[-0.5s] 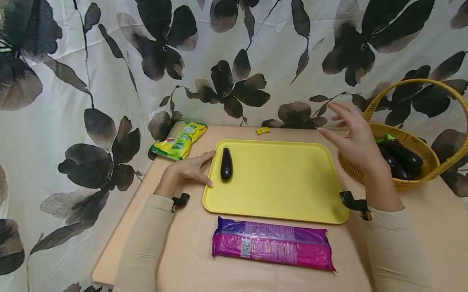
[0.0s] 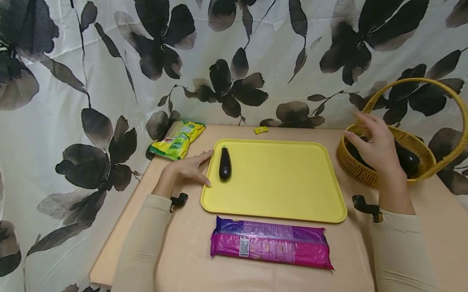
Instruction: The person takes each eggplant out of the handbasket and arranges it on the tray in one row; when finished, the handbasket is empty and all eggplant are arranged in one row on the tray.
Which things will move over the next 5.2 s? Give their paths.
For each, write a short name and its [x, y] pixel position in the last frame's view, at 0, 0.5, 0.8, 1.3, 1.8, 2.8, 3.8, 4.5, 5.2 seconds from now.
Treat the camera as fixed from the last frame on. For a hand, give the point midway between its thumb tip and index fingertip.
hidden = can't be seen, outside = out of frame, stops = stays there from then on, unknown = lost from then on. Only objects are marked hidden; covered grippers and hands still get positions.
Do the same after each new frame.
dark purple eggplant: [367, 151] [367, 151] [367, 151] [367, 153] [366, 152] [351, 135] [297, 146] [261, 156] [245, 166]
right hand: [351, 121] [361, 128] [363, 136] [363, 145] [363, 145] [351, 134] [293, 144] [256, 156] [237, 165]

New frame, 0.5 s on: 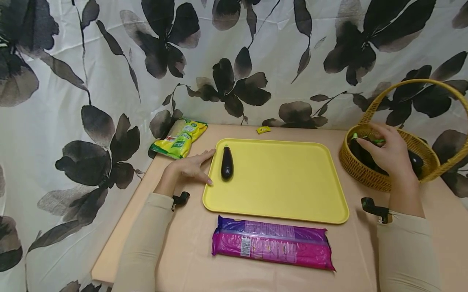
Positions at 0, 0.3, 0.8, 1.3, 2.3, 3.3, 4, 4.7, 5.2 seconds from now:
dark purple eggplant: [369, 151] [369, 151] [370, 155] [370, 153] [355, 136] [299, 146] [263, 156] [247, 165] [241, 166]
right hand: [365, 129] [366, 137] [366, 146] [367, 146] [354, 134] [295, 144] [258, 156] [239, 165] [234, 164]

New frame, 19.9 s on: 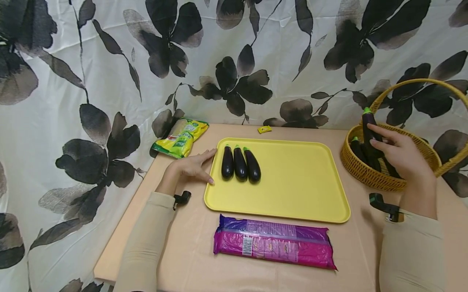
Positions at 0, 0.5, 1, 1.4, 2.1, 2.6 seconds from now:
dark purple eggplant: [371, 135] [341, 128] [315, 139] [295, 151] [275, 167] [268, 169]
right hand: [371, 131] [343, 126] [313, 136] [292, 150] [270, 165] [264, 166]

